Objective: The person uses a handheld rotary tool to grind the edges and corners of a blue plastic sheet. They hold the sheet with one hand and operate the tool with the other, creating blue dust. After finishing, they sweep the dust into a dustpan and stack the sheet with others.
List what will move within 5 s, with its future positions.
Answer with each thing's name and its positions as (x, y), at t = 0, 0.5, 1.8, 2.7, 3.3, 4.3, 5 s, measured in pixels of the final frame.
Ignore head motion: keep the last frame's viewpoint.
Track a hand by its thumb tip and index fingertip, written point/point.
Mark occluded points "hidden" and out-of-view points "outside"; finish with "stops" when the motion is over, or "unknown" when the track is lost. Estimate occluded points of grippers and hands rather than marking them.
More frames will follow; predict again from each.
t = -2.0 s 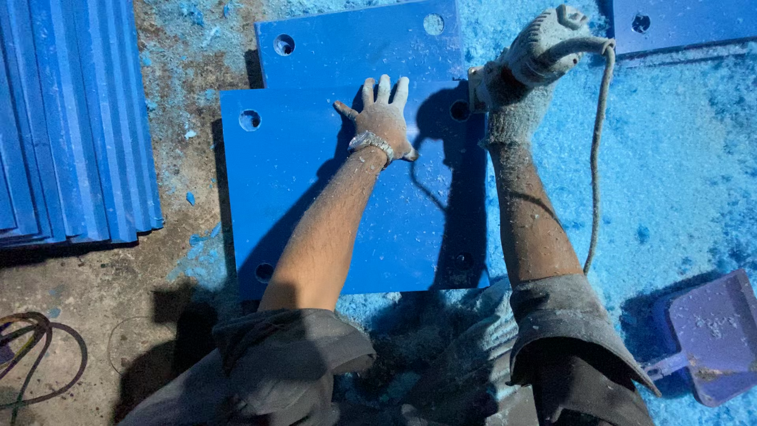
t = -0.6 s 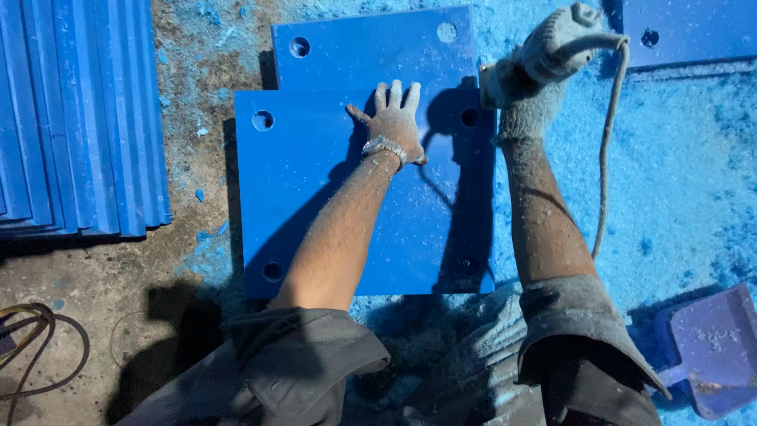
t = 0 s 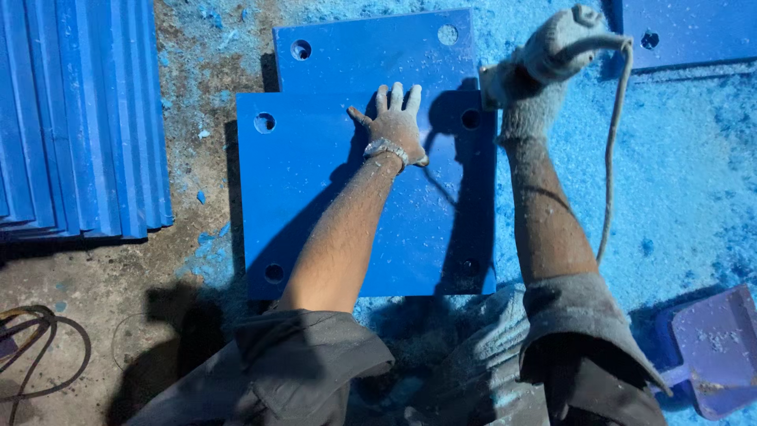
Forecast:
dusty gray corded rotary trimmer: (545, 59) (614, 156) (569, 266) (507, 250) (512, 261) (513, 254) (517, 251)
blue plastic sheet with corner holes: (369, 195) (362, 199) (384, 158) (395, 155) stops
left hand: (428, 166)/(414, 87) (441, 169)/(443, 109) (443, 266)/(464, 237) (464, 275)/(470, 232) (461, 272)/(478, 241) (458, 267)/(469, 233) (467, 270)/(459, 238)
right hand: (502, 70)/(514, 68) (599, 156)/(614, 137) (553, 283)/(583, 258) (484, 269)/(502, 248) stops

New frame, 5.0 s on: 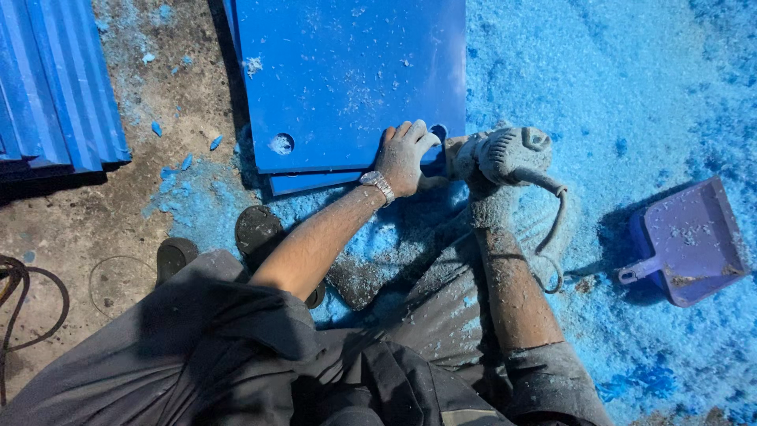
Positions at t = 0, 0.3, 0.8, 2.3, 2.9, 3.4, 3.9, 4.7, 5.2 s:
dusty gray corded rotary trimmer: (499, 156) (501, 156) (500, 151) (501, 128) (501, 116) (502, 107) (502, 100) hidden hidden
left hand: (443, 178)/(434, 144) (440, 181)/(436, 146) (431, 184)/(434, 150) (443, 191)/(427, 143) (431, 189)/(419, 139) (434, 189)/(433, 143) stops
right hand: (467, 173)/(479, 153) (467, 172)/(478, 153) (468, 167)/(480, 149) (475, 137)/(487, 126) (462, 136)/(479, 119) (465, 124)/(480, 107) (465, 116)/(475, 104) unknown

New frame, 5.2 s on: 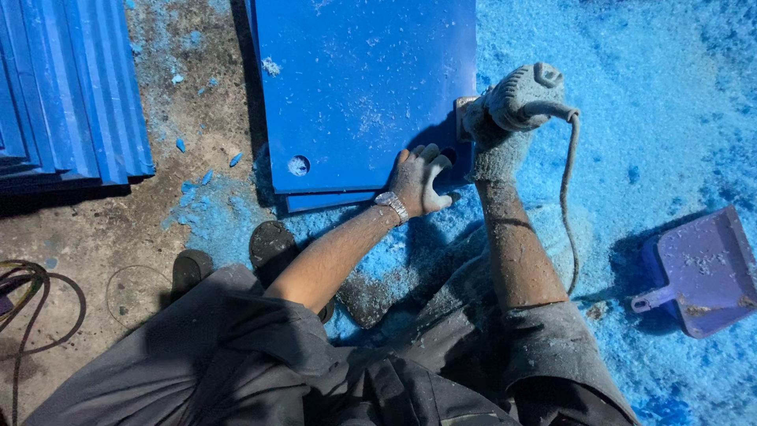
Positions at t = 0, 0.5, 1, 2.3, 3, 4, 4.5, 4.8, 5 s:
dusty gray corded rotary trimmer: hidden hidden (515, 86) (520, 73) (521, 64) (520, 51) (522, 44) (522, 36) (522, 35)
left hand: (444, 203)/(443, 164) (445, 199)/(442, 164) (447, 200)/(443, 164) (451, 206)/(448, 171) stops

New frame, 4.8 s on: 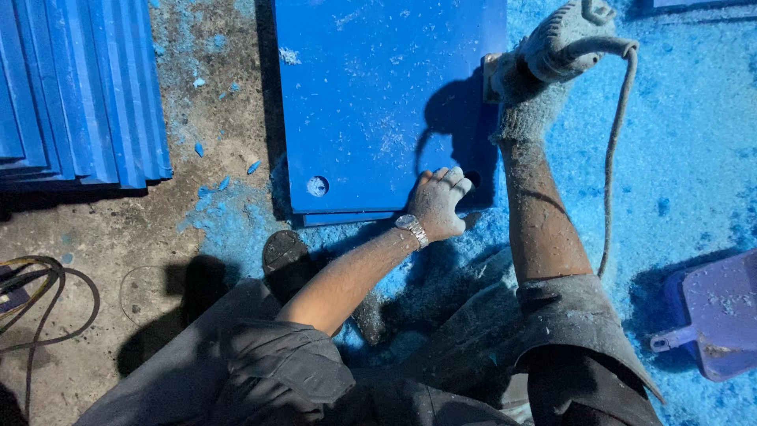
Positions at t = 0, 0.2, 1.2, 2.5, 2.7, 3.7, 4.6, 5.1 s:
dusty gray corded rotary trimmer: (549, 51) (549, 49) (550, 38) (515, 121) (507, 170) (509, 180) (512, 172) (513, 169)
blue plastic sheet with corner holes: (392, 85) (392, 85) (391, 88) (373, 122) (369, 166) (364, 189) (363, 185) (363, 182)
left hand: (451, 224)/(463, 193) (457, 223)/(465, 189) (453, 222)/(464, 191) (447, 262)/(442, 241) (440, 296)/(434, 280) (422, 143)/(427, 50) stops
right hand: (506, 65)/(512, 64) (504, 64)/(511, 64) (505, 50)/(510, 54) (486, 123)/(487, 128) (481, 171)/(486, 168) (478, 188)/(488, 180) (476, 179)/(483, 174) (482, 171)/(484, 167)

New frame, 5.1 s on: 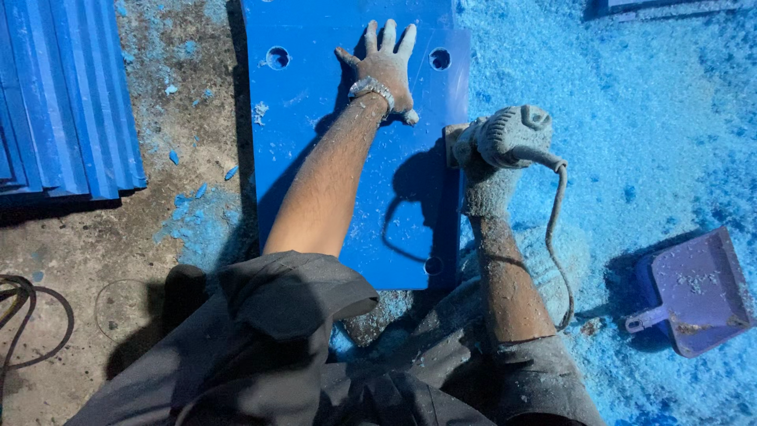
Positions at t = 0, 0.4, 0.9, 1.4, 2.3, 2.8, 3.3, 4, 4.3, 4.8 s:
blue plastic sheet with corner holes: (356, 162) (356, 163) (357, 164) (358, 165) (362, 168) (359, 174) (356, 176) (362, 177) stops

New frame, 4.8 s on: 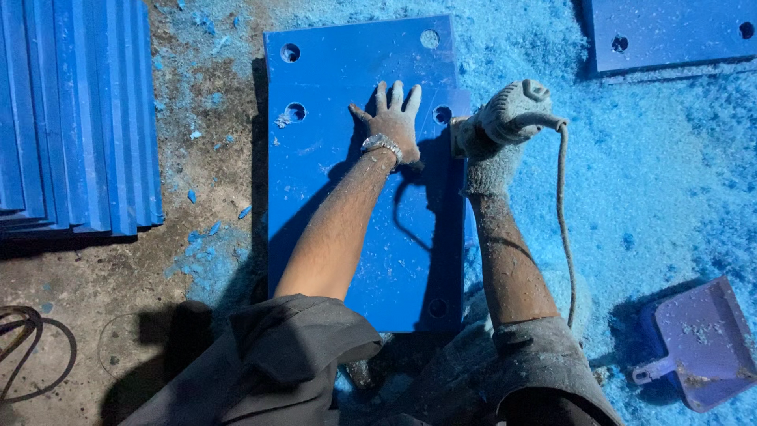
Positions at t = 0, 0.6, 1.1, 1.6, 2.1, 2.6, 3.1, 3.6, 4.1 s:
dusty gray corded rotary trimmer: hidden hidden (507, 102) (509, 93) (508, 86) (511, 77) (510, 69) (518, 80) (503, 130)

